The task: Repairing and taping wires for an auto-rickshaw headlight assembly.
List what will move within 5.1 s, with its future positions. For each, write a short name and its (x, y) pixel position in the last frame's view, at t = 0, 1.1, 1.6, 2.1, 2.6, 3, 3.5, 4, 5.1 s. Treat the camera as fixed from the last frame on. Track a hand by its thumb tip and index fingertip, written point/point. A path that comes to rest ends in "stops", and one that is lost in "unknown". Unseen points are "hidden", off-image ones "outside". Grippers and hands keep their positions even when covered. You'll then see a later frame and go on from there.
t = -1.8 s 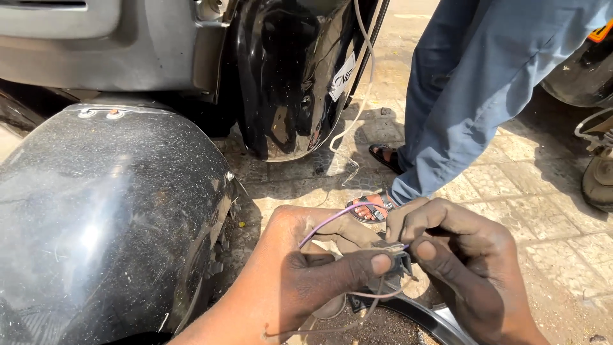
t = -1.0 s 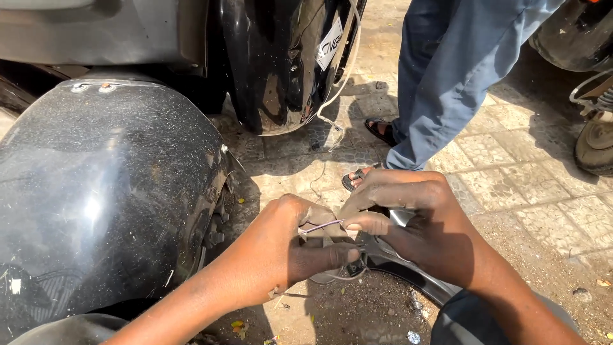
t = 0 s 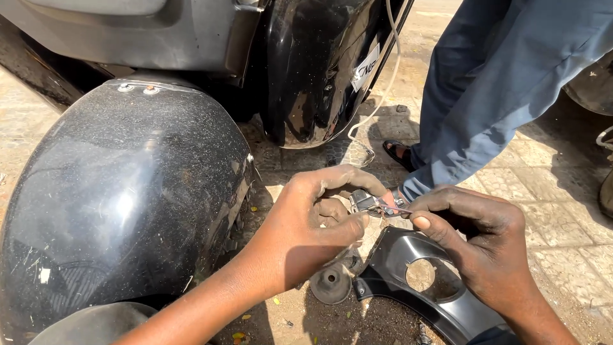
small black switch with pinkish wires: (363, 201) (390, 208) (376, 197) (371, 198) (360, 206) (360, 204) (359, 209) (356, 210) (367, 201)
short purple wire: (397, 210) (464, 221) (450, 221) (437, 233) (434, 230) (383, 219) (424, 228) (417, 233) (447, 250)
left hand: (365, 227)/(385, 206) (379, 229)/(391, 208) (368, 200)/(378, 232) (365, 201)/(369, 236) (367, 227)/(363, 248) (358, 225)/(351, 239) (363, 231)/(360, 241) (357, 226)/(349, 241) (356, 224)/(347, 236)
right hand: (417, 218)/(409, 210) (405, 222)/(404, 216) (385, 228)/(388, 227) (385, 227)/(385, 219) (382, 231)/(383, 227) (366, 239)/(384, 243) (379, 219)/(372, 227) (370, 231)/(369, 236) (380, 225)/(389, 202)

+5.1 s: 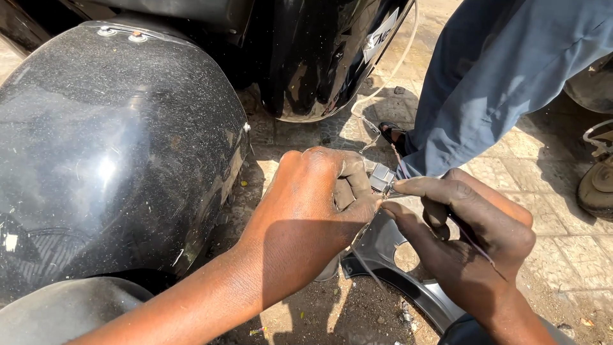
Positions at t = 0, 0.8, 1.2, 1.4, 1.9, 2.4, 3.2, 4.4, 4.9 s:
small black switch with pinkish wires: (382, 179) (387, 196) (383, 196) (377, 196) (367, 198) (372, 232) (390, 188) (362, 201) (355, 217)
short purple wire: (467, 237) (464, 237) (475, 237) (472, 234) (469, 234) (468, 261) hidden (382, 241) (431, 207)
left hand: (370, 203)/(360, 217) (400, 215)/(411, 198) (398, 214)/(397, 197) (394, 214)/(392, 192) (387, 214)/(374, 177) (380, 213)/(376, 229) (380, 215)/(393, 163) (367, 223)/(379, 177) (374, 217)/(384, 204)
right hand: (393, 206)/(407, 181) (413, 206)/(424, 196) (428, 190)/(417, 189) (425, 195)/(430, 190) (411, 201)/(419, 194) (401, 230)/(409, 211) (428, 189)/(409, 205) (393, 207)/(378, 221) (388, 219)/(379, 229)

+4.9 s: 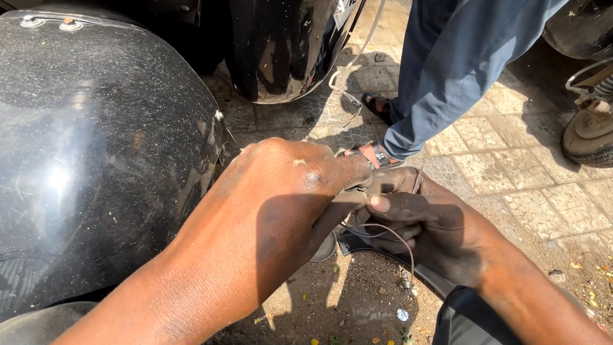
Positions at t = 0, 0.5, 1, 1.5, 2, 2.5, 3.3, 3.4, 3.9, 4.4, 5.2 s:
small black switch with pinkish wires: (336, 204) (331, 219) (323, 217) (342, 181) (348, 187) (323, 149) (319, 146) (323, 145) (335, 159) (336, 159) (335, 184)
short purple wire: (418, 182) (409, 195) (364, 209) (397, 198) (433, 185) (439, 129) (400, 215) (393, 228) (386, 231) (385, 234) (426, 162)
left hand: (355, 203)/(365, 187) (336, 209)/(318, 187) (331, 198)/(325, 209) (337, 194)/(343, 176) (352, 202)/(358, 177) (326, 158)/(326, 139) (333, 157)/(338, 147) (339, 158)/(342, 147) (355, 172)/(358, 158) (352, 167)/(357, 161) (356, 164)/(359, 158)
right hand: (373, 201)/(365, 211) (354, 216)/(362, 224) (348, 220)/(348, 204) (374, 191)/(361, 192) (373, 209)/(377, 217) (438, 158)/(421, 110) (388, 167)/(371, 181) (385, 172)/(365, 197) (370, 181)/(352, 210) (365, 182)/(352, 207) (393, 179)/(394, 140)

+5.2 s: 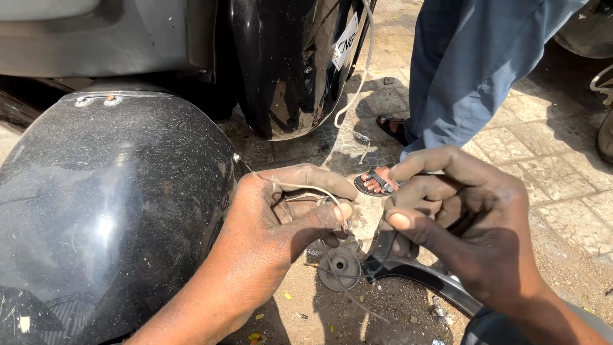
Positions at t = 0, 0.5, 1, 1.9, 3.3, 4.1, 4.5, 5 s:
small black switch with pinkish wires: (335, 230) (329, 217) (334, 215) (327, 225) hidden (334, 236) (328, 233) (320, 221)
short purple wire: (424, 200) (445, 154) (381, 205) hidden (351, 284) (346, 296) hidden hidden
left hand: (352, 211)/(357, 203) (330, 196)/(347, 176) (333, 194)/(358, 199) (334, 195)/(342, 194) (347, 232)/(352, 238) (351, 256)/(345, 229) (350, 259)/(348, 212) (331, 250)/(337, 191)
right hand: (392, 220)/(389, 182) (490, 154)/(486, 141) (419, 185)/(418, 172) (342, 215)/(339, 202) (362, 232)/(354, 214) (368, 238)/(373, 222) (373, 245)/(366, 228) (360, 223)/(352, 233)

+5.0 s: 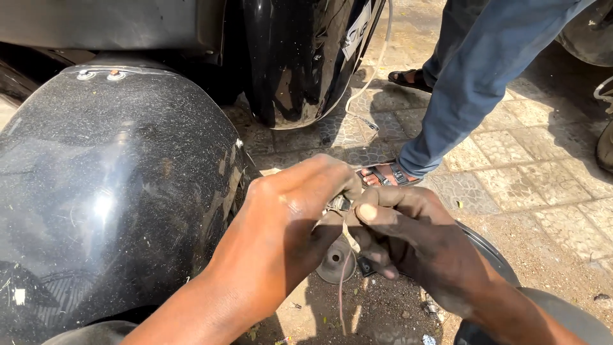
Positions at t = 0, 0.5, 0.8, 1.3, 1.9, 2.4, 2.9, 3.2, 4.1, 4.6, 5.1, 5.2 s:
short purple wire: hidden hidden hidden hidden hidden hidden hidden hidden (365, 237) (367, 223) (360, 286) (360, 289)
left hand: (346, 233)/(359, 173) (353, 235)/(356, 165) (340, 229)/(369, 174) (354, 231)/(351, 145) (355, 231)/(399, 158) (336, 231)/(356, 107) (332, 230)/(372, 133) (349, 222)/(344, 117) (354, 219)/(346, 182) (358, 215)/(353, 201) (347, 216)/(343, 195) (346, 212)/(341, 199)
right hand: (371, 210)/(362, 220) (370, 229)/(370, 216) (368, 211)/(366, 227) (365, 217)/(372, 197) (382, 220)/(363, 228) (362, 219)/(364, 206) (370, 211)/(363, 229) (366, 218)/(372, 197) (361, 211)/(357, 212) (374, 212)/(370, 197) (370, 221)/(368, 205) (369, 230)/(366, 208)

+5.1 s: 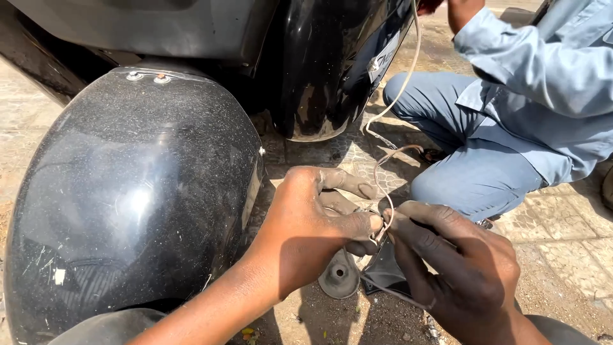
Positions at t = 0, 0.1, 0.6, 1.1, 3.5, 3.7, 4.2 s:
small black switch with pinkish wires: (374, 217) (374, 216) (370, 210) (392, 218) (390, 235) (392, 233) (411, 239)
short purple wire: (388, 290) (387, 294) (442, 248) (500, 199) hidden (507, 190) (543, 182)
left hand: (379, 224)/(374, 205) (378, 221)/(372, 209) (371, 203)/(372, 199) (394, 232)/(400, 212) (389, 236)/(364, 184) (385, 237)/(375, 209) (412, 254)/(393, 209)
right hand: (397, 232)/(398, 216) (396, 240)/(396, 219) (402, 250)/(391, 209) (421, 222)/(427, 204) unknown

